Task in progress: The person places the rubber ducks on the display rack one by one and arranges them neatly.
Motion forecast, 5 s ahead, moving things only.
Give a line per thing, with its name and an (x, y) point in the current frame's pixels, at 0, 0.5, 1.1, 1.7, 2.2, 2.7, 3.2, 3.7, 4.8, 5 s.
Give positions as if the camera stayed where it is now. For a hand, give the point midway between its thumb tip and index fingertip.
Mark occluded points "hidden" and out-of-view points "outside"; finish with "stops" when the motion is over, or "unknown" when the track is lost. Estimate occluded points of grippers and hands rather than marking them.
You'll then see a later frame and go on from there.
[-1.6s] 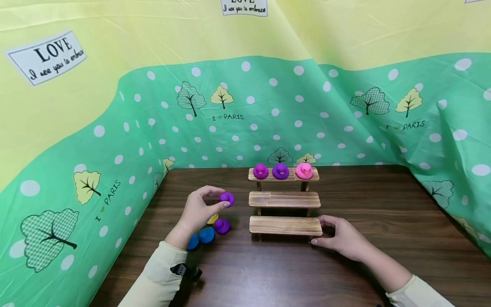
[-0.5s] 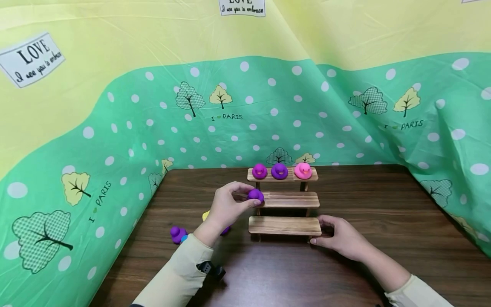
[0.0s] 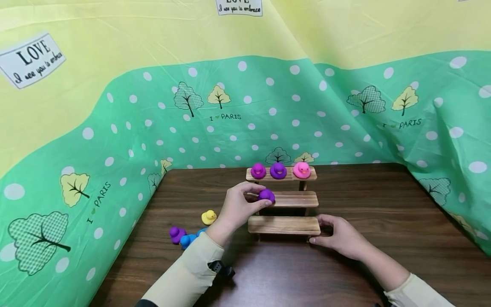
purple rubber duck: (267, 197) (278, 197) (295, 198) (305, 198) stops
left hand: (276, 197) (287, 196) (306, 199) (317, 196) (317, 197) (317, 197) (306, 198) (281, 195) (222, 199) (222, 203)

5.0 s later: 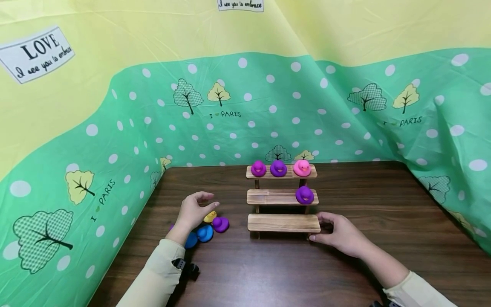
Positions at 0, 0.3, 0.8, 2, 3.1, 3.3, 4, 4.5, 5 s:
yellow rubber duck: (210, 217) (210, 217) (210, 211) (211, 211) (221, 201) (226, 198) (246, 195) (261, 193) (270, 193)
left hand: (222, 201) (223, 206) (222, 212) (221, 211) (232, 200) (237, 198) (257, 195) (269, 193) (280, 193)

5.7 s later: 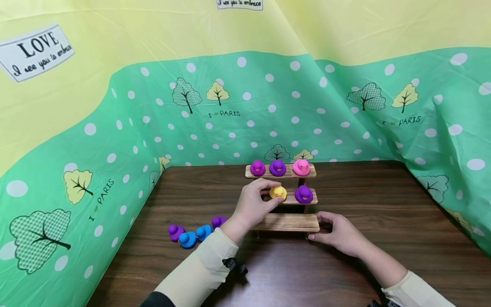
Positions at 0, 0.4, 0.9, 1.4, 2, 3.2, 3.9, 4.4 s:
left hand: (289, 193) (290, 193) (289, 193) (288, 193) (265, 197) (227, 218) (227, 221) (227, 222)

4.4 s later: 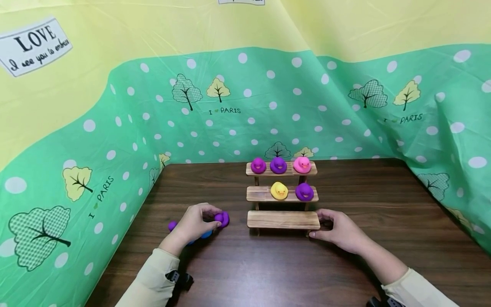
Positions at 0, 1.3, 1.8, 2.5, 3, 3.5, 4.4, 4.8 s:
purple rubber duck: (222, 219) (221, 204) (228, 197) (243, 192) (254, 192) (258, 192) stops
left hand: (228, 220) (228, 204) (236, 196) (250, 190) (261, 190) (267, 191) stops

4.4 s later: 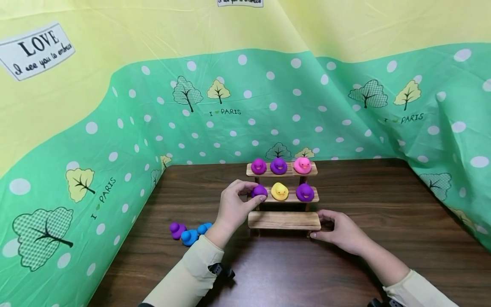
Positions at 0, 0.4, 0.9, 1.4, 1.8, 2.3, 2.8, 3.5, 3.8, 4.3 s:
purple rubber duck: (177, 230) (177, 230) (177, 230) (177, 230) (177, 230) (179, 230) (182, 226) (187, 223) (186, 222) (189, 214)
left hand: (269, 192) (267, 191) (243, 190) (208, 198) (190, 214) (185, 229) (185, 228) (190, 225) (190, 224) (194, 214)

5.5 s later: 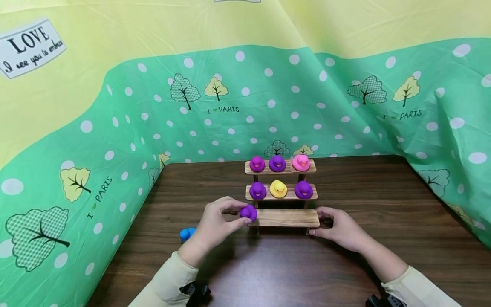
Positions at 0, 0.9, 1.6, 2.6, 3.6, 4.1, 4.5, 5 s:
purple rubber duck: (249, 213) (287, 217) (306, 217) stops
left hand: (257, 215) (297, 218) (318, 217) (320, 218) (311, 216) (276, 217) (242, 210) (215, 218)

